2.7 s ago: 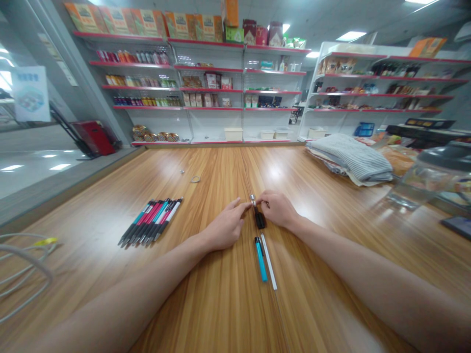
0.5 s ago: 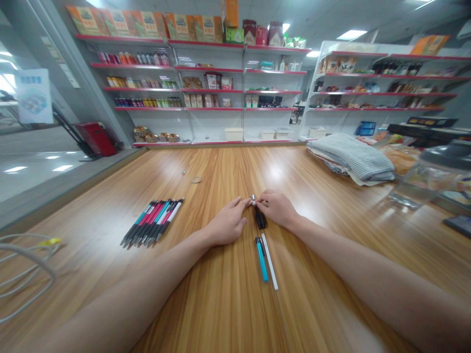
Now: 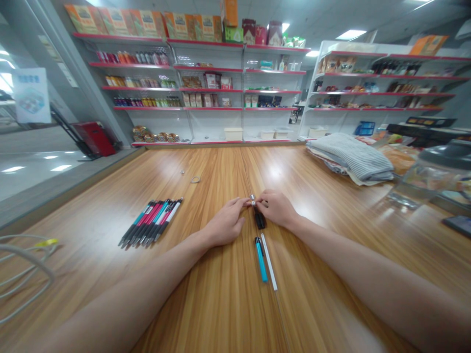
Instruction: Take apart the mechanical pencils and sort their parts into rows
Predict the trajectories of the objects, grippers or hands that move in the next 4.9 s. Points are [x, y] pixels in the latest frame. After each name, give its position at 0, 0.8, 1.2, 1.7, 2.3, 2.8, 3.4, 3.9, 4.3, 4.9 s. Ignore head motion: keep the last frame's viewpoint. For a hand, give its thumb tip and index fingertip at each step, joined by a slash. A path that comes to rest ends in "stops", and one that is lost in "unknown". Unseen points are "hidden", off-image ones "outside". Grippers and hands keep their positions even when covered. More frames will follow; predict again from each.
turquoise pencil barrel with black clip: hidden [276, 197] [277, 190] [246, 206] [241, 195] [243, 234] [248, 256] [249, 259] [250, 261] [252, 261]
left hand: [243, 218]/[253, 203] [244, 218]/[251, 202] [244, 216]/[249, 201] [248, 212]/[249, 204] [230, 193]/[230, 195] [242, 213]/[242, 219] [246, 237]/[249, 235] [246, 245]/[249, 238] [248, 246]/[251, 239] [248, 261]/[251, 239]
right hand: [258, 203]/[258, 205] [275, 193]/[268, 186] [272, 189]/[269, 182] [251, 209]/[245, 203] [259, 199]/[260, 204] [262, 196]/[262, 203] stops

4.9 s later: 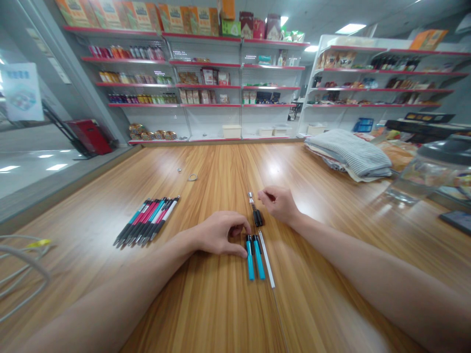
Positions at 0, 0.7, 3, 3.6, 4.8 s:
white mechanical pencil with black grip: [166, 217] [166, 217] hidden [227, 193] [239, 197]

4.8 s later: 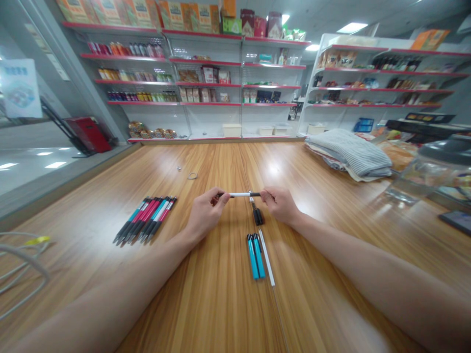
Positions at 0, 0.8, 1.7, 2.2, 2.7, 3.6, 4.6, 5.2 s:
white mechanical pencil with black grip: [240, 195] [241, 198] [240, 199] [240, 202] [239, 199] [242, 205] stops
left hand: [229, 196]/[229, 200] [228, 196]/[218, 213] [228, 196]/[229, 202] [231, 198]/[220, 214] [231, 195]/[229, 204] [243, 210]/[241, 210] [246, 212]/[238, 211] [248, 212]/[240, 211]
right hand: [263, 193]/[266, 204] [262, 194]/[267, 205] [258, 198]/[259, 209] [258, 198]/[262, 207] [258, 197]/[261, 203] [251, 204]/[259, 211] stops

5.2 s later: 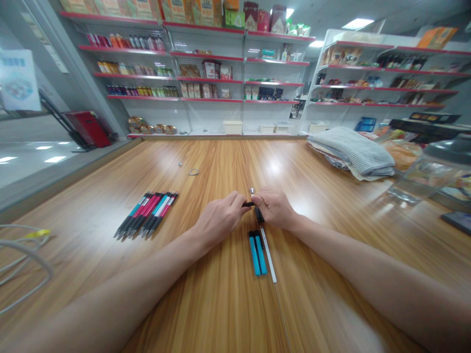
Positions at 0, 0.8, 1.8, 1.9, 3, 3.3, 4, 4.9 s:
white mechanical pencil with black grip: [247, 204] [244, 207] [244, 206] [241, 204] [197, 208] [197, 207] [197, 207] [202, 205]
left hand: [249, 209]/[242, 207] [247, 211]/[246, 208] [234, 212]/[242, 209] [234, 211]/[245, 204] [239, 190]/[237, 191] [239, 190]/[237, 192] [239, 191]/[237, 192] [245, 195]/[244, 196]
right hand: [254, 199]/[263, 210] [252, 202]/[260, 211] [251, 204]/[252, 205] [254, 198]/[254, 199] [262, 188]/[258, 188] [262, 189]/[257, 189] [263, 189]/[256, 188] [261, 191]/[259, 191]

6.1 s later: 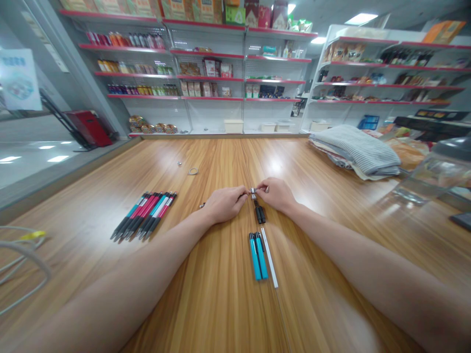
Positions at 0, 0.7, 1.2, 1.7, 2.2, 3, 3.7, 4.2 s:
white mechanical pencil with black grip: [202, 205] [203, 205] [203, 205] [203, 206] [241, 205] [249, 207] stops
left hand: [247, 197]/[248, 196] [247, 197]/[248, 196] [247, 197]/[248, 196] [247, 197]/[248, 196] [238, 208]/[247, 202] [243, 213]/[243, 215] [244, 215]/[244, 215] [245, 216]/[248, 212]
right hand: [258, 190]/[258, 191] [258, 190]/[257, 190] [258, 190]/[257, 190] [261, 188]/[257, 188] [271, 194]/[268, 196] [259, 209]/[258, 208] stops

